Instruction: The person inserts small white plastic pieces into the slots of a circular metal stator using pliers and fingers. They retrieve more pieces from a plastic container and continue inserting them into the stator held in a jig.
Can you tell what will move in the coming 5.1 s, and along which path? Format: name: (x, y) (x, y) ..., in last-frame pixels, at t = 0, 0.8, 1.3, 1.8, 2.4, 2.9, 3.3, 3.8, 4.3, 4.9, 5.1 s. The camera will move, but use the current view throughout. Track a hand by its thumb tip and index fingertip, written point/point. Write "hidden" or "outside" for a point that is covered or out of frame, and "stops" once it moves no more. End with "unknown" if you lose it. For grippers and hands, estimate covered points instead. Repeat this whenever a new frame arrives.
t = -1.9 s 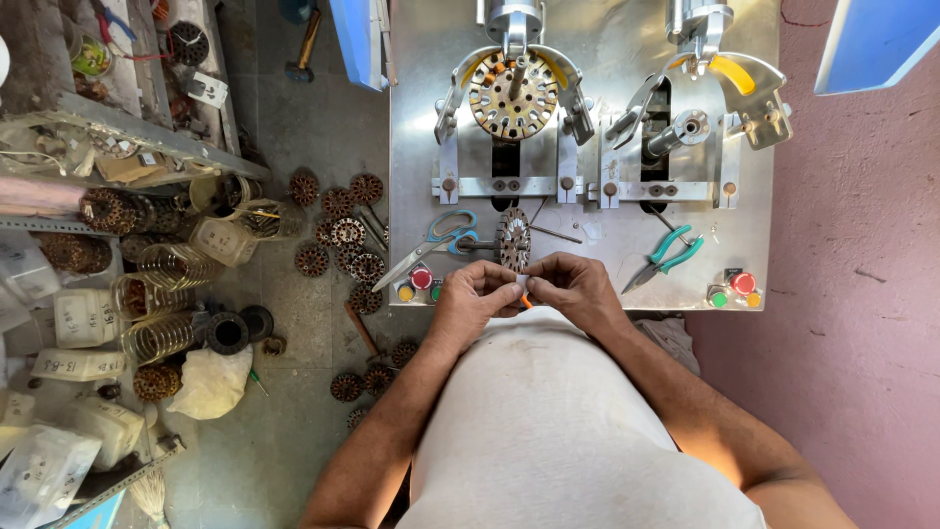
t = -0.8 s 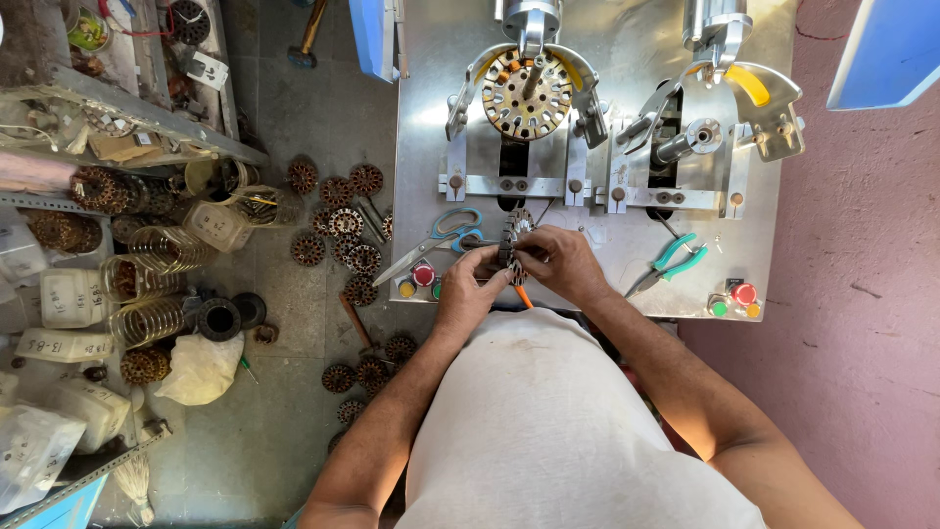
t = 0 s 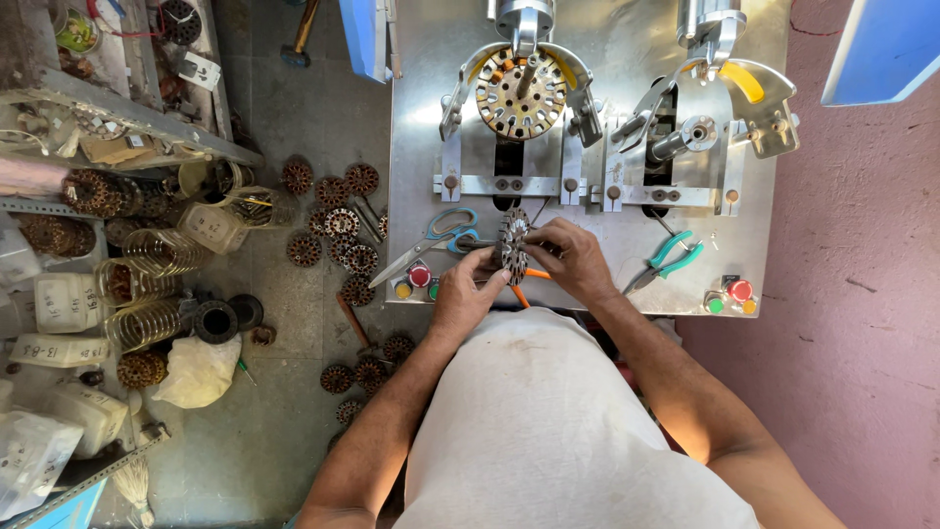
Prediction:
small white plastic piece: (592, 233) (592, 236) (587, 244) (528, 275) (514, 289) (507, 253) (513, 249) (509, 252) (509, 251) hidden hidden
left hand: (509, 275)/(500, 252) (506, 264)/(490, 238) (513, 267)/(508, 252) (521, 279)/(521, 273) (507, 285)/(501, 283) (505, 273)/(493, 250) (507, 272)/(495, 250) (506, 272)/(499, 251) (506, 271)/(497, 253) (510, 275)/(495, 258) (509, 278)/(497, 267)
right hand: (526, 248)/(529, 239) (594, 249)/(591, 227) (582, 239)/(590, 237) (537, 277)/(534, 265) (521, 303)/(516, 281) (509, 255)/(511, 245) (517, 255)/(518, 242) (511, 255)/(515, 247) (511, 255)/(515, 247) (553, 263)/(546, 246) (593, 253)/(589, 234)

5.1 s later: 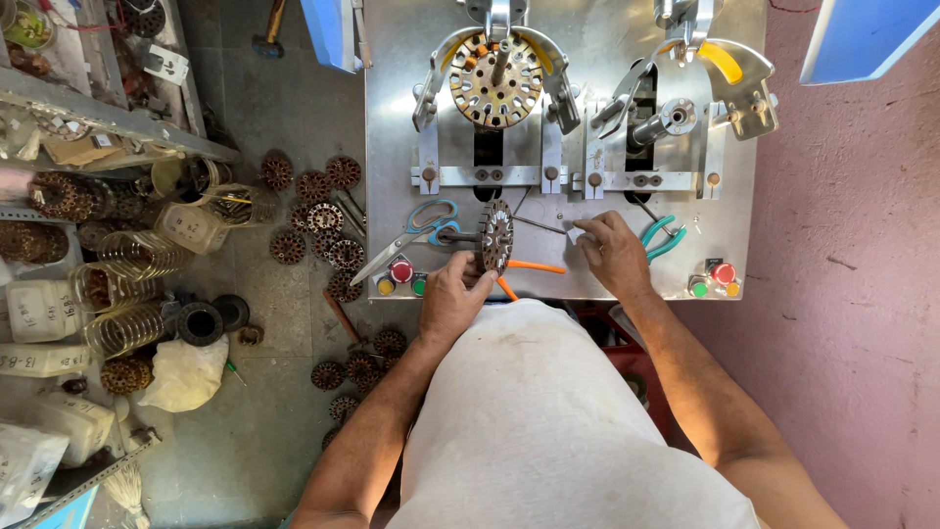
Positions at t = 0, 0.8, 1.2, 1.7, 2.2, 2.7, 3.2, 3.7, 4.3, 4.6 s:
small white plastic piece: (574, 234) (560, 253) (506, 273) (499, 288) (491, 247) (492, 245) (488, 243) hidden hidden hidden
small white plastic piece: (574, 238) (574, 238) (574, 238) (574, 238) hidden hidden hidden (576, 238) (569, 252) (508, 275)
left hand: (493, 271)/(481, 260) (494, 272)/(484, 262) (505, 281)/(504, 272) (499, 287)/(493, 287) (490, 267)/(478, 246) (489, 267)/(477, 240) (490, 266)/(479, 243) (493, 271)/(480, 245) (486, 260)/(474, 241) (501, 280)/(503, 278)
right hand: (577, 241)/(572, 223) (566, 257)/(568, 248) (517, 276)/(513, 265) (509, 297)/(505, 278) (497, 250)/(498, 237) (497, 249)/(497, 237) (493, 246)/(495, 236) (584, 244)/(580, 228) (571, 258)/(580, 251) (520, 288)/(523, 279)

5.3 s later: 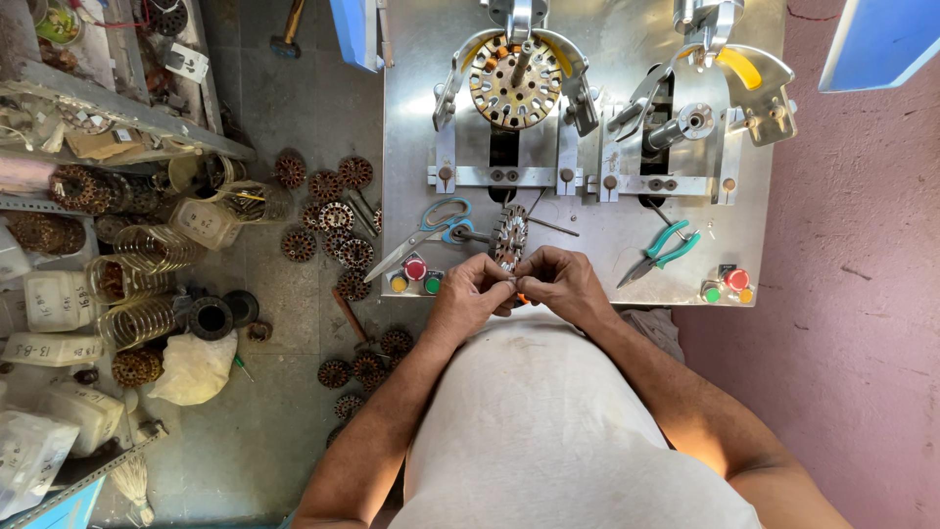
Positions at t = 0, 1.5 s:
small white plastic piece: (514, 282) (507, 247)
left hand: (511, 282)/(508, 281) (499, 266)/(493, 247)
right hand: (521, 282)/(521, 277) (512, 252)/(511, 242)

